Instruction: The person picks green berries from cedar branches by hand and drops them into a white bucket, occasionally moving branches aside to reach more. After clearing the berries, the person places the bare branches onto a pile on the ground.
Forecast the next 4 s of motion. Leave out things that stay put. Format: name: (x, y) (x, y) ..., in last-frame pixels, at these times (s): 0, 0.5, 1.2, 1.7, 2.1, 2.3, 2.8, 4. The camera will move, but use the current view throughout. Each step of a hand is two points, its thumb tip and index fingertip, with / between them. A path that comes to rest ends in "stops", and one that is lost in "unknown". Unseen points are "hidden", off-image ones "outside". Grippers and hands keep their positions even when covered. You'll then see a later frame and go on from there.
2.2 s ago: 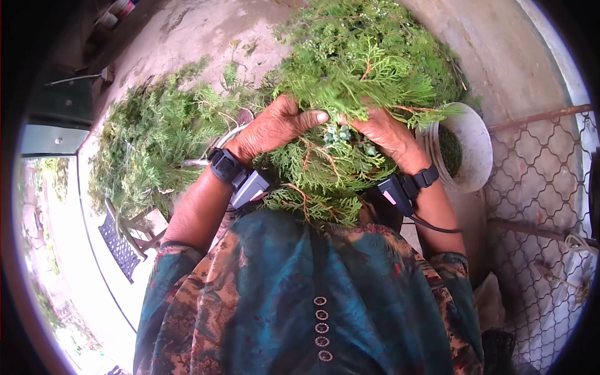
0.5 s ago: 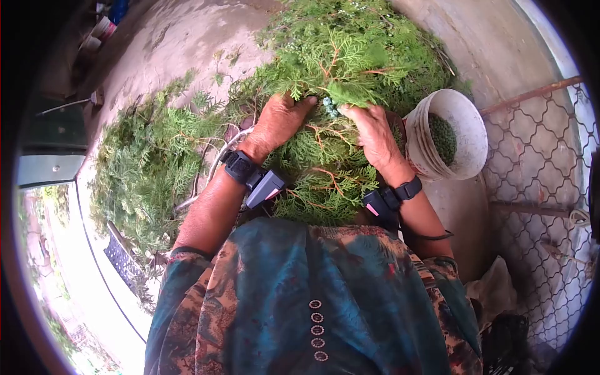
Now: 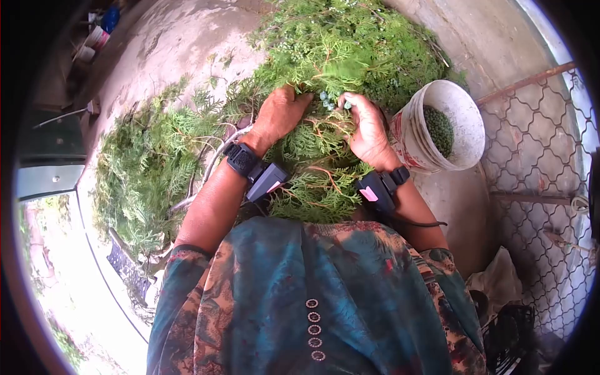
leafy cedar branch: (323, 127) (326, 124) (314, 124) (319, 122) (315, 122) (313, 123) (317, 123) (310, 158)
handful of green berries: (334, 100) (333, 102) (331, 104) hidden hidden hidden (363, 109) (320, 82)
left hand: (311, 96)/(295, 101) (309, 93)/(294, 93) (311, 94)/(290, 100) (317, 98)/(301, 100) (304, 97)/(298, 101) (311, 96)/(305, 103) (303, 95)/(298, 98) (300, 93)/(293, 89)
right hand: (351, 95)/(345, 98) (369, 89)/(365, 87) (314, 108)/(330, 96) (320, 91)/(326, 81) (325, 97)/(330, 96) (332, 101)/(333, 98) (376, 98)/(359, 95) (331, 64)/(311, 66)

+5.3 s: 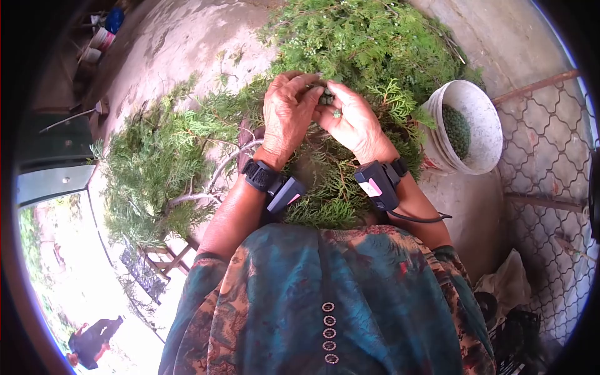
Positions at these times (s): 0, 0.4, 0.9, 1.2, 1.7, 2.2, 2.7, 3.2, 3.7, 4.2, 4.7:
leafy cedar branch: (333, 169) (333, 169) (333, 169) (333, 169) (333, 169) (333, 169) (333, 169) (353, 123) (318, 122) (320, 120) (319, 128)
handful of green berries: (327, 99) (326, 102) (331, 96) (326, 98) (331, 95) (337, 92) (345, 89) (472, 109) hidden hidden hidden
left hand: (316, 90)/(313, 78) (285, 78)/(286, 71) (313, 104)/(313, 90) (310, 99)/(309, 87) (311, 101)/(309, 95) (308, 88)/(306, 86) (307, 93)/(309, 86) (327, 102)/(320, 78) (293, 79)/(303, 95) (291, 85)/(301, 84) (292, 89)/(306, 83)
right hand: (332, 81)/(319, 82) (329, 83)/(317, 86) (342, 79)/(321, 80) (334, 82)/(320, 83) (325, 91)/(317, 84) (320, 82)/(314, 77) (352, 70)/(345, 77) (482, 84)/(472, 100) (354, 107)/(359, 97) (332, 105)/(321, 79) (321, 121)/(310, 103)

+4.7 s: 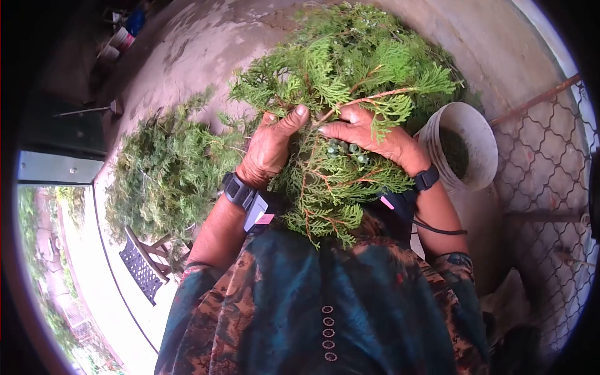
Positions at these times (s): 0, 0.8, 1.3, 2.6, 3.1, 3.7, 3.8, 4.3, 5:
left hand: (304, 104)/(315, 101) (307, 91)/(316, 103) (319, 98)/(308, 108) (316, 102)/(318, 112) (312, 98)/(319, 111) (315, 101)/(320, 109) stops
right hand: (326, 132)/(318, 118) (411, 99)/(400, 104) (340, 139)/(345, 126) (451, 122)/(434, 120) (482, 119)/(473, 117) (360, 136)/(363, 123) (363, 135)/(366, 126) (429, 118)/(419, 113) (365, 153)/(365, 140)

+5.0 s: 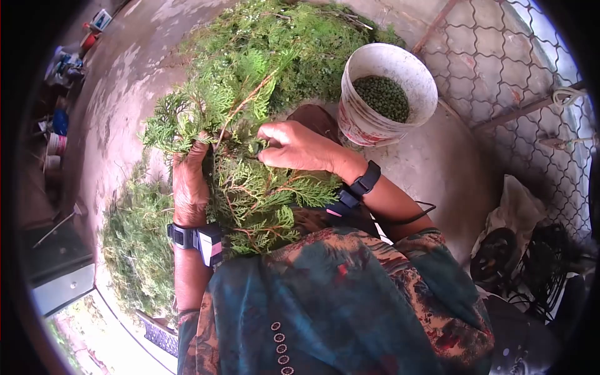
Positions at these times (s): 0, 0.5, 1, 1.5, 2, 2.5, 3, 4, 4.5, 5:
leafy cedar branch: (239, 150) (238, 160) (240, 159) (235, 161) (228, 157) (224, 159) (227, 157) (225, 160) stops
left hand: (199, 134)/(213, 134) (207, 136)/(214, 130) (204, 135)/(213, 134) (204, 137)/(214, 144) (191, 135)/(203, 129) (189, 135)/(202, 132) (190, 133)/(202, 133) (183, 131)/(198, 128) (184, 132)/(197, 129) (188, 134)/(202, 134)
right hand: (262, 155)/(262, 141) (271, 145)/(266, 142) (272, 108)/(276, 119) (251, 146)/(256, 140) (266, 129)/(260, 132) (282, 101)/(274, 106) (270, 154)/(256, 131) (261, 159)/(250, 137) (265, 161)/(244, 143) (268, 149)/(244, 135)

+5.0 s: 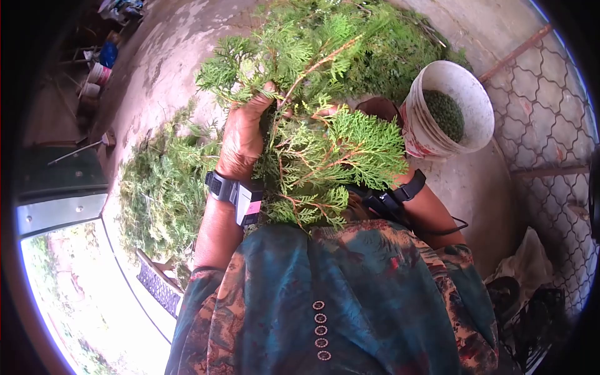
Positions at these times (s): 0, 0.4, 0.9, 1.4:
left hand: (267, 85)/(280, 91) (257, 79)/(268, 82) (263, 82)/(275, 90) (272, 89)/(282, 97)
right hand: (347, 125)/(324, 105) (361, 132)/(346, 103) (346, 125)/(330, 112) (372, 139)/(361, 119)

